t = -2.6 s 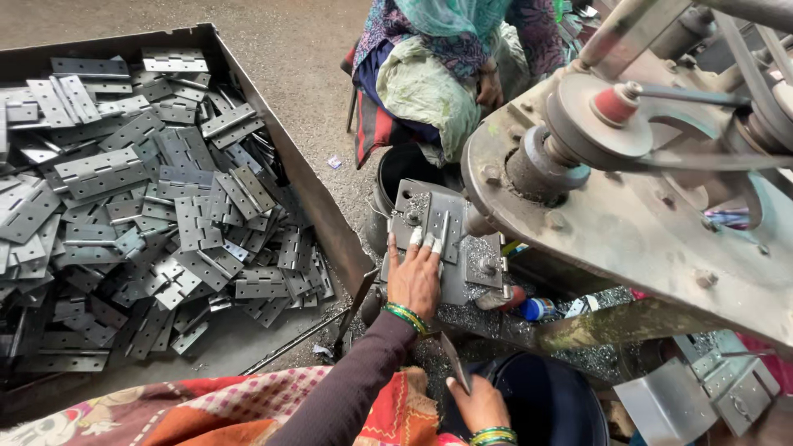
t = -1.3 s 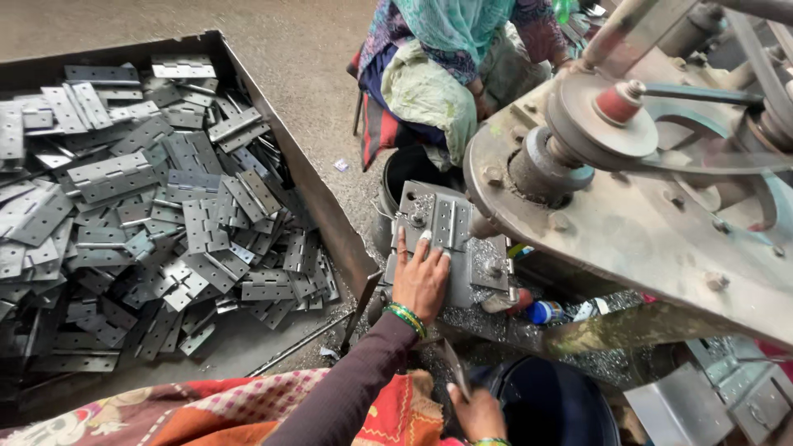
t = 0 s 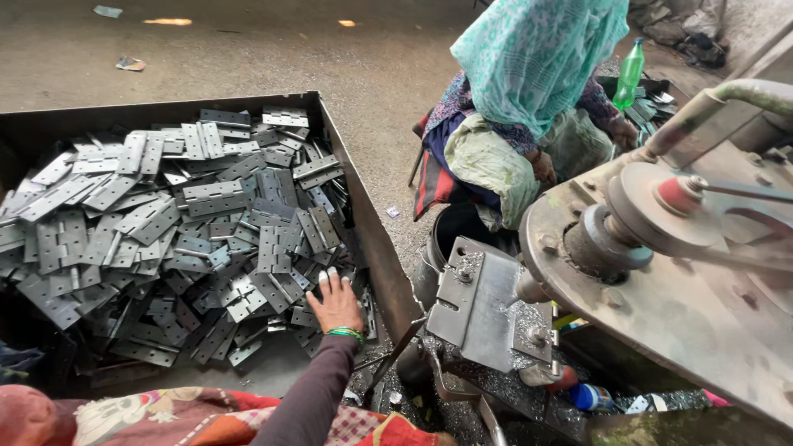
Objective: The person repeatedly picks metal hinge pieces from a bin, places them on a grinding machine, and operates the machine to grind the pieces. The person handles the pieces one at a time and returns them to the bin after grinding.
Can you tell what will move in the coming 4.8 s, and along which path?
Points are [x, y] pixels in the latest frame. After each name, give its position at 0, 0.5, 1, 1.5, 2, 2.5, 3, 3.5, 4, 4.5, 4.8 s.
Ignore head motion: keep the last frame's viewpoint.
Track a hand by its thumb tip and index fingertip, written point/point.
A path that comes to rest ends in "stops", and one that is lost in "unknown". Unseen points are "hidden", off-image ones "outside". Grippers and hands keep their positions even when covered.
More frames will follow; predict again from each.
steel butt hinge: [328, 269] [344, 289] [334, 307] [487, 340] [496, 324] [492, 315] [496, 319] [498, 316] [498, 309] [498, 311] [501, 305]
metal machine lever handle: [491, 424] [491, 431] [486, 434] [489, 435] [491, 435] [488, 443] [485, 441] [489, 439] [493, 424] [493, 430] [490, 437]
left hand: [351, 296]/[342, 273] [349, 307]/[334, 286] [318, 311]/[311, 286] [450, 357]/[471, 341] [483, 360]/[475, 324] [480, 354]/[480, 321] [472, 353]/[479, 319] [474, 351]/[480, 320] [473, 338]/[482, 315] [478, 337]/[488, 310] [472, 335]/[484, 309]
right hand: [483, 422]/[495, 425] [477, 424]/[490, 428] outside outside outside outside outside stops

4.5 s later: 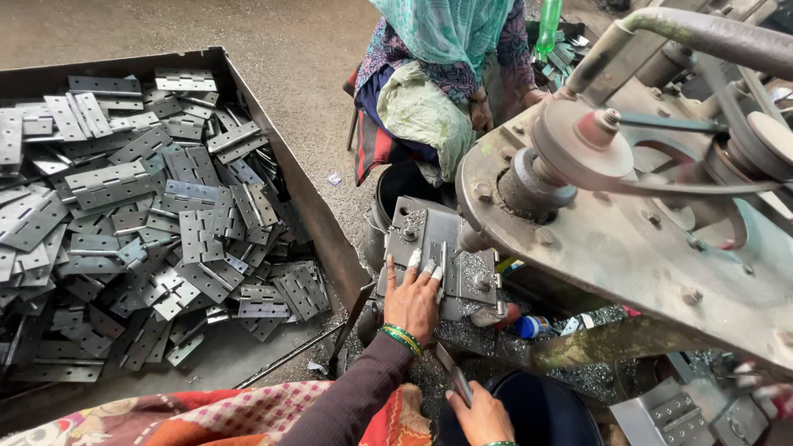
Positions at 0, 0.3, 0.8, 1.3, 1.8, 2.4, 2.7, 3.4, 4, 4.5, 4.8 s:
steel butt hinge: [441, 266] [438, 263] [438, 263] [441, 259] [441, 250] [442, 245] [441, 241] [442, 236] [442, 237] [433, 306] [441, 307]
metal machine lever handle: [452, 372] [450, 379] [453, 372] [454, 374] [445, 385] [452, 380] [456, 371] [448, 384] [444, 385] [450, 376] [447, 375]
left hand: [429, 292]/[437, 265] [424, 291]/[432, 264] [425, 288]/[430, 268] [424, 282]/[431, 259] [427, 274]/[435, 250] [426, 269]/[434, 246] [427, 267]/[431, 251] [429, 262]/[436, 243] [432, 257]/[438, 238] [420, 328]/[431, 304] [433, 314]/[436, 300]

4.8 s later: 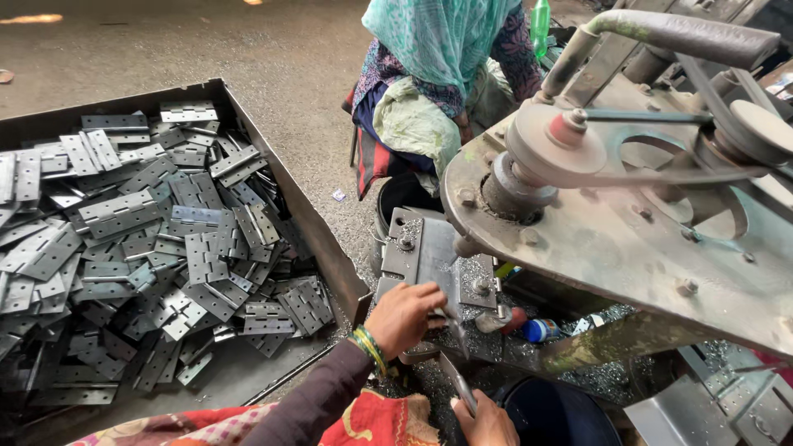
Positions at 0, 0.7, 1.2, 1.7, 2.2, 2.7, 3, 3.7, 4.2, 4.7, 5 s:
steel butt hinge: [444, 315] [436, 296] [435, 296] [434, 281] [436, 285] [441, 283] [440, 286] [438, 283] [441, 275] [442, 266] [443, 258]
left hand: [436, 321]/[439, 307] [432, 316]/[434, 288] [420, 324]/[441, 299] [439, 325]/[444, 292] [446, 313]/[436, 280] [443, 319]/[435, 283] [444, 317]/[434, 284] [435, 315]/[431, 285] [436, 307]/[434, 279] [435, 293]/[435, 262] [436, 286]/[435, 262]

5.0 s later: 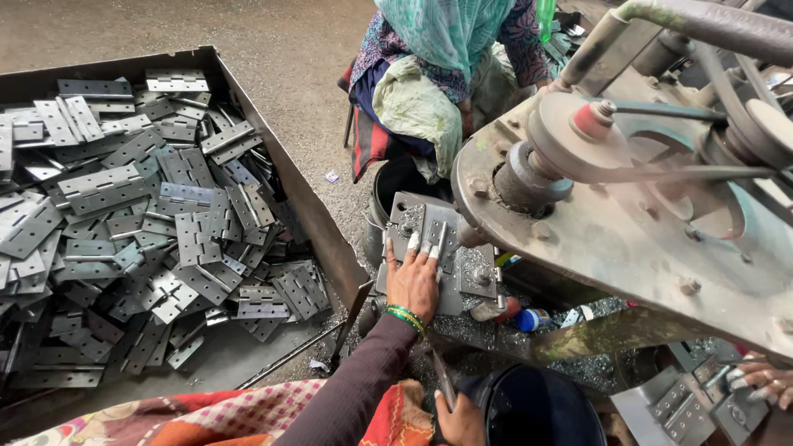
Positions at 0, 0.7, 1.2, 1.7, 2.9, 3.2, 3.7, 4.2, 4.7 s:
steel butt hinge: [440, 245] [437, 228] [437, 233] [438, 226] hidden hidden hidden hidden hidden
steel butt hinge: [301, 289] [301, 289] [301, 289] [301, 289] [301, 289] [294, 289] [316, 317] [306, 302] [428, 290]
metal machine lever handle: [442, 377] [446, 377] [445, 377] [452, 370] stops
left hand: [431, 273]/[431, 249] [436, 257]/[437, 246] [427, 267]/[431, 248] [435, 270]/[431, 247] [315, 291]/[296, 260] [310, 300]/[299, 272] [321, 322]/[319, 301] [299, 309]/[304, 283] [427, 326]/[440, 296]

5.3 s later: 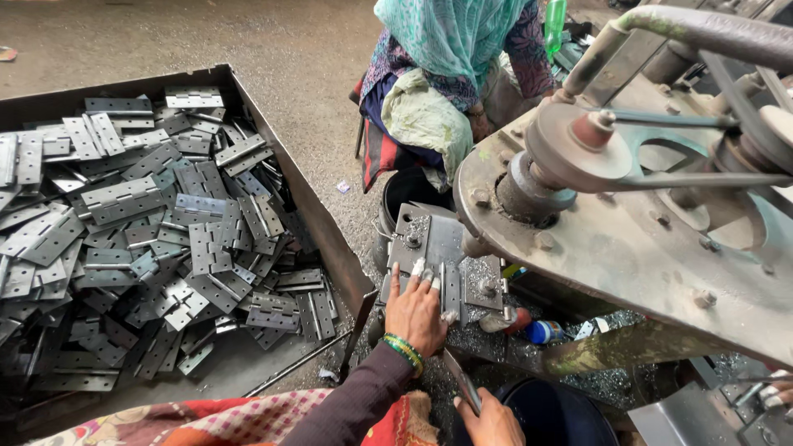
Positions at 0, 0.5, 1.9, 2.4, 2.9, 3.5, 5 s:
steel butt hinge: [441, 290] [441, 283] [443, 281] [444, 277] [445, 268] [448, 257] [447, 253]
left hand: [446, 320]/[432, 288] [445, 312]/[437, 273] [432, 310]/[436, 277] [432, 305]/[437, 273] [441, 298]/[441, 266] [446, 285]/[442, 255] [436, 276]/[439, 264]

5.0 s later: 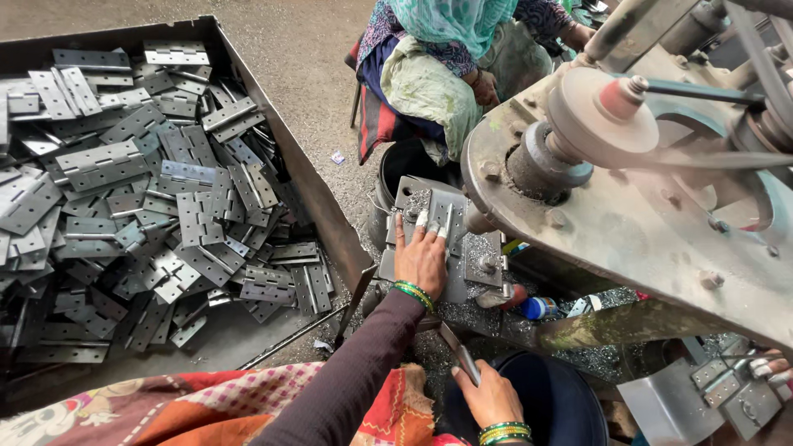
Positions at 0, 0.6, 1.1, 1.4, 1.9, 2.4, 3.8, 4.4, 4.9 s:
steel butt hinge: [446, 228] [448, 222] [449, 219] [445, 217] [443, 219] [438, 290] [443, 257] [447, 242] [445, 231]
metal machine lever handle: [461, 353] [462, 353] [454, 362] [455, 361] [457, 354] [452, 349] [448, 363] [449, 365] [455, 360]
left hand: [434, 251]/[437, 239] [435, 250]/[440, 236] [438, 245]/[440, 232] [434, 245]/[440, 229] [440, 260]/[440, 225] [429, 309]/[437, 296] [442, 281]/[436, 247] [437, 275]/[438, 245] [433, 255]/[436, 234]

